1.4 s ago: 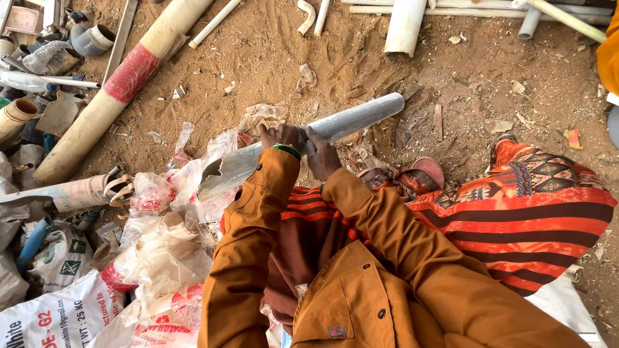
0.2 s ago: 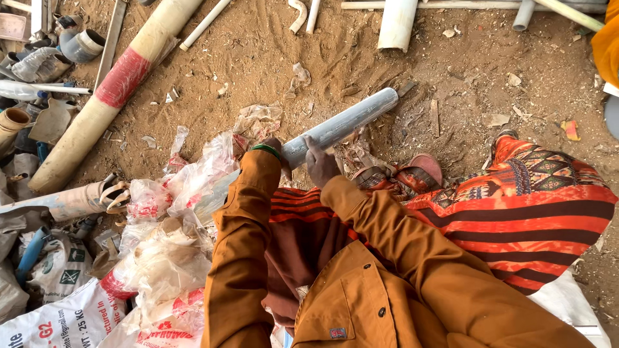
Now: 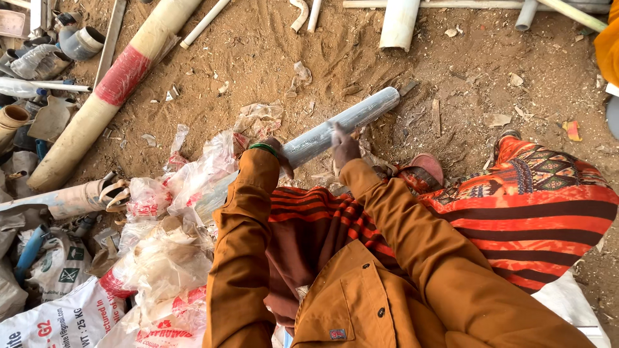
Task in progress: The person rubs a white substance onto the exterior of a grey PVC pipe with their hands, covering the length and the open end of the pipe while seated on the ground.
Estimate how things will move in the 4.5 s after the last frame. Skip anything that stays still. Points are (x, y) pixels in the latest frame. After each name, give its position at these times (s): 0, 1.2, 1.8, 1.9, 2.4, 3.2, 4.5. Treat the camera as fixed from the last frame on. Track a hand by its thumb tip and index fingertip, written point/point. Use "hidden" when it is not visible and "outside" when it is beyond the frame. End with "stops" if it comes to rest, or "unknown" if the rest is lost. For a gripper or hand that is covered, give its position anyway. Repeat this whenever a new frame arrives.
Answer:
small metal scraping blade: (333, 126) (307, 140) (353, 122) (356, 122) (356, 124) (347, 129) (357, 118)
left hand: (286, 177)/(272, 164) (291, 180)/(277, 163) (289, 183)/(275, 170) (288, 185)/(276, 172) (292, 181)/(286, 167) stops
right hand: (339, 134)/(337, 122) (317, 149)/(312, 136) (349, 126)/(345, 124) (359, 122)/(356, 130) (354, 131)/(354, 120) (346, 133)/(346, 121) (357, 126)/(357, 118)

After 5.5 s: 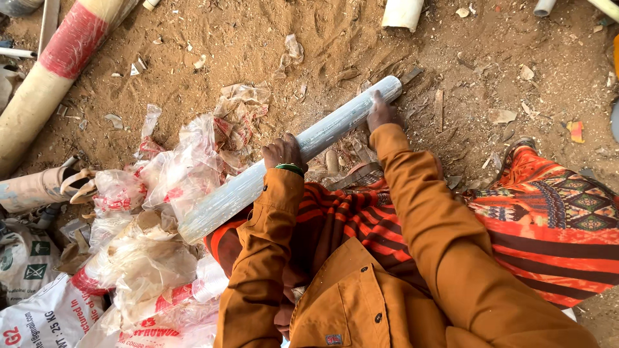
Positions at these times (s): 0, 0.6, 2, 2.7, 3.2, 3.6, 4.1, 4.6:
small metal scraping blade: (374, 96) hidden hidden (297, 146) (313, 129) (324, 126) (353, 115) (345, 115)
left hand: (300, 164)/(285, 141) (299, 165)/(285, 141) (300, 167)/(286, 143) (291, 188)/(267, 166) (287, 172)/(276, 159) (285, 156)/(283, 154) (286, 159)/(283, 153) (293, 162)/(282, 150)
right hand: (375, 95)/(374, 92) (397, 85)/(389, 110) (379, 96)/(377, 91) (301, 157)/(303, 153) (309, 129)/(322, 147) (328, 133)/(324, 126) (350, 112)/(349, 118) (337, 124)/(339, 101)

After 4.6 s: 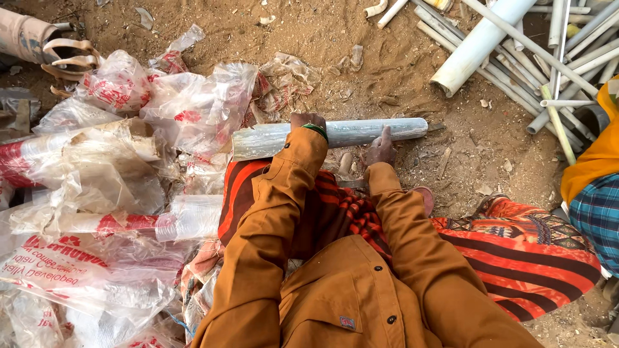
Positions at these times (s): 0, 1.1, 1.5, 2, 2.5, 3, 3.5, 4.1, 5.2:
grey PVC pipe with a broken end: (330, 134) (299, 146) (302, 144) (304, 138) (301, 146) (304, 151) (305, 154) (299, 158) (299, 162)
small metal scraping blade: (386, 130) (398, 135) (380, 133) (386, 131) (375, 129) (359, 137) (378, 133) (368, 137) (391, 134)
left hand: (323, 145)/(316, 131) (300, 168)/(296, 141) (324, 139)/(322, 131) (334, 132)/(332, 124) (332, 143)/(327, 135) (341, 145)/(335, 139) (344, 150)/(338, 144) (348, 151)/(340, 138) (349, 143)/(344, 138)
right hand: (377, 133)/(385, 116) (407, 125)/(401, 133) (381, 145)/(376, 131) (384, 142)/(378, 135) (377, 143)/(376, 134) (373, 142)/(371, 128) (367, 151)/(371, 137) (377, 146)/(377, 129) (388, 145)/(385, 129)

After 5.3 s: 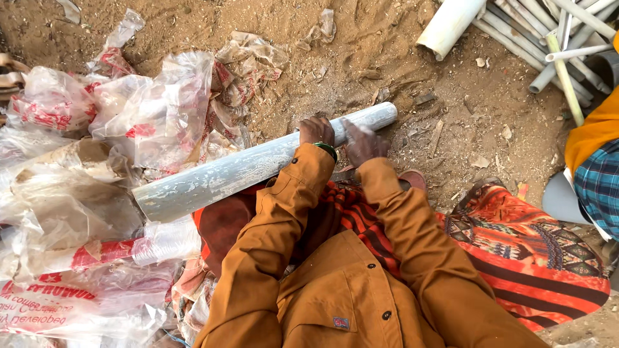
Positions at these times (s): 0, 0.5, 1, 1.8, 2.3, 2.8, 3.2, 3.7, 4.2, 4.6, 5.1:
small metal scraping blade: (345, 124) (353, 127) (371, 121) (379, 114) hidden hidden hidden (378, 103) (376, 125) (348, 131) (351, 135)
left hand: (325, 132)/(319, 126) (334, 135)/(320, 126) (326, 131)/(320, 125) (323, 134)/(316, 128) (327, 148)/(313, 129) (326, 146)/(311, 130) (325, 145)/(313, 129) (322, 142)/(313, 126) (314, 166)/(307, 155) (306, 153)/(301, 137) (305, 147)/(300, 134)
right hand: (363, 132)/(355, 118) (362, 137)/(355, 120) (369, 141)/(363, 124) (383, 123)/(379, 113) (393, 114)/(393, 108) (389, 111)/(390, 100) (383, 115)/(384, 100) (382, 113)/(378, 100) (375, 141)/(380, 122) (352, 143)/(351, 123) (353, 135)/(348, 137)

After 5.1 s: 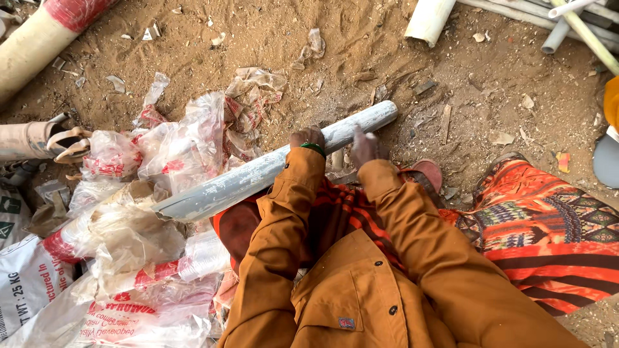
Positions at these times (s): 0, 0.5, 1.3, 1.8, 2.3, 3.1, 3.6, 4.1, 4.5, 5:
grey PVC pipe with a broken end: (278, 165) (282, 167) (280, 160) (281, 161) (281, 159) (277, 159) (274, 161) (271, 162) (271, 162) (263, 159)
small metal scraping blade: (357, 130) (340, 139) (330, 132) (347, 127) (331, 133) (348, 129) (354, 130) (361, 128) (354, 134) (365, 130)
left hand: (315, 150)/(310, 139) (316, 145)/(309, 138) (323, 148)/(309, 138) (317, 136)/(310, 135) (324, 142)/(311, 136) (314, 142)/(308, 135) (320, 171)/(307, 142) (317, 173)/(302, 142) (315, 172)/(301, 143) (313, 155)/(314, 126)
right hand: (357, 131)/(355, 133) (345, 143)/(340, 129) (338, 134)/(331, 121) (344, 134)/(338, 124) (336, 127)/(333, 115) (349, 138)/(346, 127) (363, 131)/(362, 128) (368, 136)/(362, 127) (355, 131)/(358, 127) (361, 136)/(363, 124)

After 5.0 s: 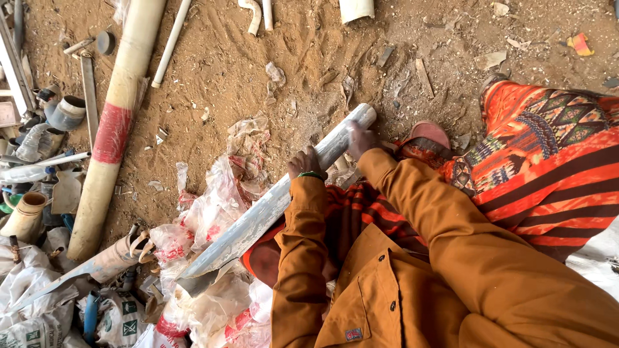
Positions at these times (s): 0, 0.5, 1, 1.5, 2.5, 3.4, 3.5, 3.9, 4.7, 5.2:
grey PVC pipe with a broken end: (279, 198) (279, 201) (280, 200) (280, 201) (280, 203) (236, 174) (224, 157) (242, 155) (253, 160) (258, 155)
small metal scraping blade: (351, 126) (353, 124) (355, 122) (357, 120) (312, 150) (358, 103) (360, 100) (335, 122) (246, 180) (229, 198)
left hand: (321, 171)/(307, 147) (328, 179)/(309, 163) (329, 179)/(312, 164) (330, 180)/(312, 164) (249, 221)/(221, 223) (173, 200)/(164, 195) (172, 186)/(160, 182) (180, 212)/(179, 203) (215, 209)/(212, 198) (221, 207)/(218, 195)
right hand: (349, 133)/(347, 120) (362, 116)/(358, 127) (369, 100)/(359, 117) (358, 107)/(357, 119) (314, 170)/(304, 138) (354, 109)/(351, 106) (350, 108)/(348, 104) (332, 130)/(331, 124) (248, 188)/(241, 178) (232, 205)/(226, 192)

